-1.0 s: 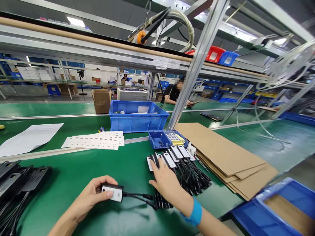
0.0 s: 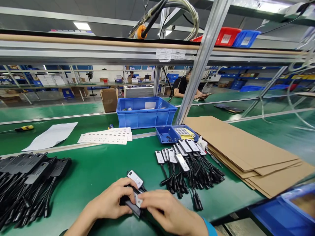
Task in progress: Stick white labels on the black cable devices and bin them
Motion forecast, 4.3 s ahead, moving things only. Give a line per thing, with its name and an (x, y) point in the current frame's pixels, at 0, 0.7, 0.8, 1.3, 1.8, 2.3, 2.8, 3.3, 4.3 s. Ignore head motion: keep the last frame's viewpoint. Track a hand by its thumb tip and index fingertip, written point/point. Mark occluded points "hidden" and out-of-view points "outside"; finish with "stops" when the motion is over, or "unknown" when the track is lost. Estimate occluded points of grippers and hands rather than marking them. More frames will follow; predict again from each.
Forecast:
bunch of black cable devices with white labels: (136, 199) (139, 199) (140, 198) (145, 201) (146, 200) (148, 198) (147, 195) (147, 196) (144, 195)
left hand: (131, 212)/(134, 206) (130, 209)/(137, 203) (130, 207)/(140, 194) (138, 212)/(146, 186) (142, 213)/(151, 187) (142, 213)/(148, 184) (140, 213)/(148, 184) (141, 214)/(147, 184) (140, 222)/(138, 173)
right hand: (149, 203)/(138, 205) (148, 190)/(141, 186) (149, 193)/(141, 188) (184, 167)/(187, 168) (183, 170)/(178, 159) (167, 173)/(168, 172) (164, 183)/(162, 186) (163, 170)/(162, 170) (151, 203)/(148, 177)

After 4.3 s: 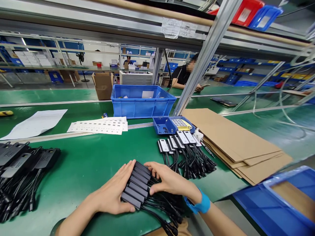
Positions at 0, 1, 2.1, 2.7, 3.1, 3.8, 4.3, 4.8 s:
bunch of black cable devices with white labels: (140, 187) (138, 190) outside (305, 193) (301, 190) outside stops
bunch of black cable devices with white labels: (164, 147) (164, 147) (164, 147) (164, 147) (164, 147) (156, 158) (154, 167) (155, 170)
left hand: (134, 211)/(134, 165) (128, 197)/(128, 158) unknown
right hand: (146, 193)/(143, 167) (135, 209)/(139, 166) (302, 199)/(310, 177) (281, 187)/(298, 179) (303, 182)/(292, 178) (173, 156)/(177, 158) (174, 171)/(171, 169) (172, 169)/(168, 167)

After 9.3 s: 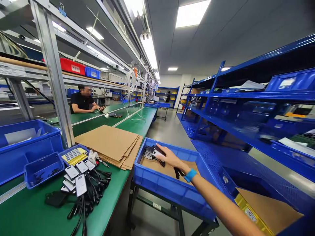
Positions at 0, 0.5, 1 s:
bunch of black cable devices with white labels: (160, 155) (151, 161) (147, 161)
right hand: (157, 157)/(153, 147) (145, 168)/(146, 156) (141, 159)/(140, 154)

